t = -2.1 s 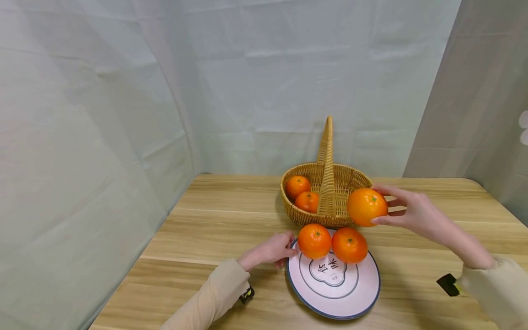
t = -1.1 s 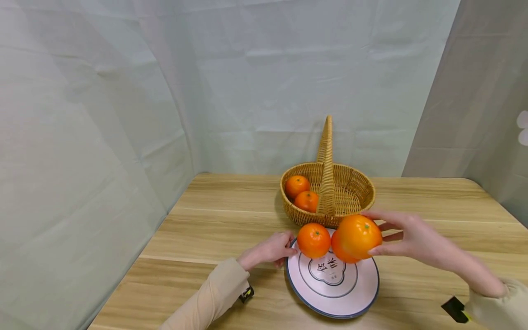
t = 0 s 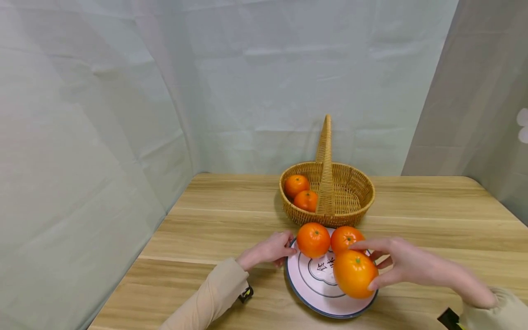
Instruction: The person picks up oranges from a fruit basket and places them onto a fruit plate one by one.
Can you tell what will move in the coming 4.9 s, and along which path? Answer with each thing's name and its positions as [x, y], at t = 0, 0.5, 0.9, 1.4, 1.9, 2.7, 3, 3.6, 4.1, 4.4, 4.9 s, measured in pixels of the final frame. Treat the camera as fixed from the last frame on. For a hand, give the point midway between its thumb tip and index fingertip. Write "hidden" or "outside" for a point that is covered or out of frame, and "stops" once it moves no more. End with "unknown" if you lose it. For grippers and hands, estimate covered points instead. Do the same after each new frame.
large yellowish orange: [356, 273] [355, 280] [353, 282] stops
right hand: [352, 268] [350, 275] [348, 278] [347, 278] [346, 278] [350, 272] [352, 266] [362, 256] [366, 253] [368, 256] [364, 258]

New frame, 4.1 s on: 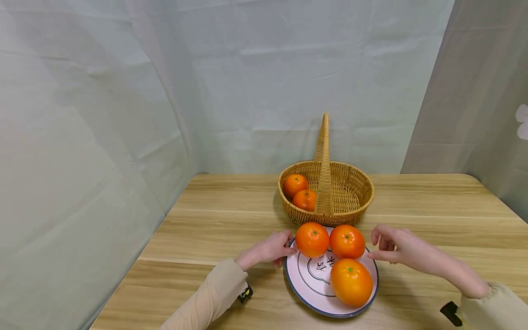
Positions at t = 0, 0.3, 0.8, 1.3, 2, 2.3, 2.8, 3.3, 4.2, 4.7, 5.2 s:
left hand: [286, 251] [286, 251] [286, 250] [286, 251] [285, 251] [286, 251] [284, 250] [277, 234] [284, 198] [289, 193] [294, 193]
right hand: [365, 252] [367, 255] [364, 257] [361, 261] [359, 265] stops

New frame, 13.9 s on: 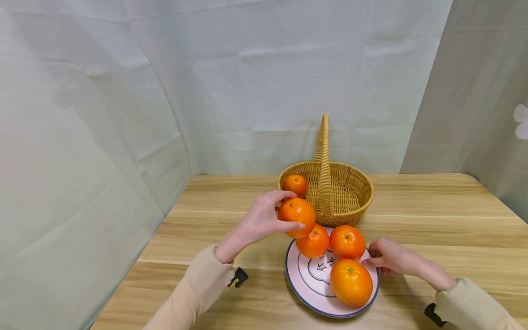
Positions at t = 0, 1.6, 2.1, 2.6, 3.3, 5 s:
round deep-colored orange: [297, 217] [306, 258] [307, 267] [309, 271] [310, 275] [311, 276]
left hand: [290, 212] [301, 256] [303, 266] [306, 272] [307, 276] [307, 261]

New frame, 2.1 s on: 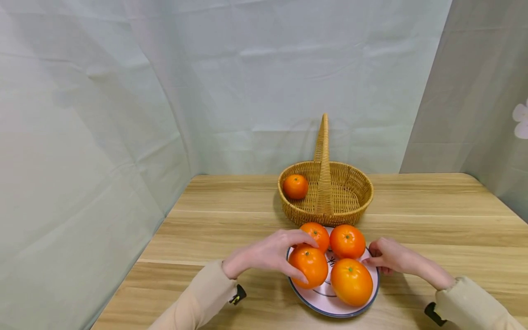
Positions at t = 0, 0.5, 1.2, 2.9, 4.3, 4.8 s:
left hand: [304, 266] [306, 271] [308, 276] [307, 260] [284, 197] [282, 193]

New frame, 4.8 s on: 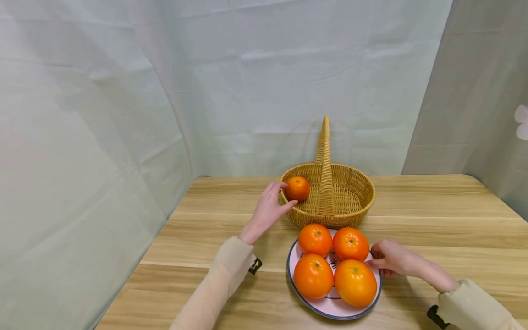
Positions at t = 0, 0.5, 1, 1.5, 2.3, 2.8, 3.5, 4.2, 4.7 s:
left hand: [284, 194] [285, 190] [287, 187] [290, 187] [291, 186] stops

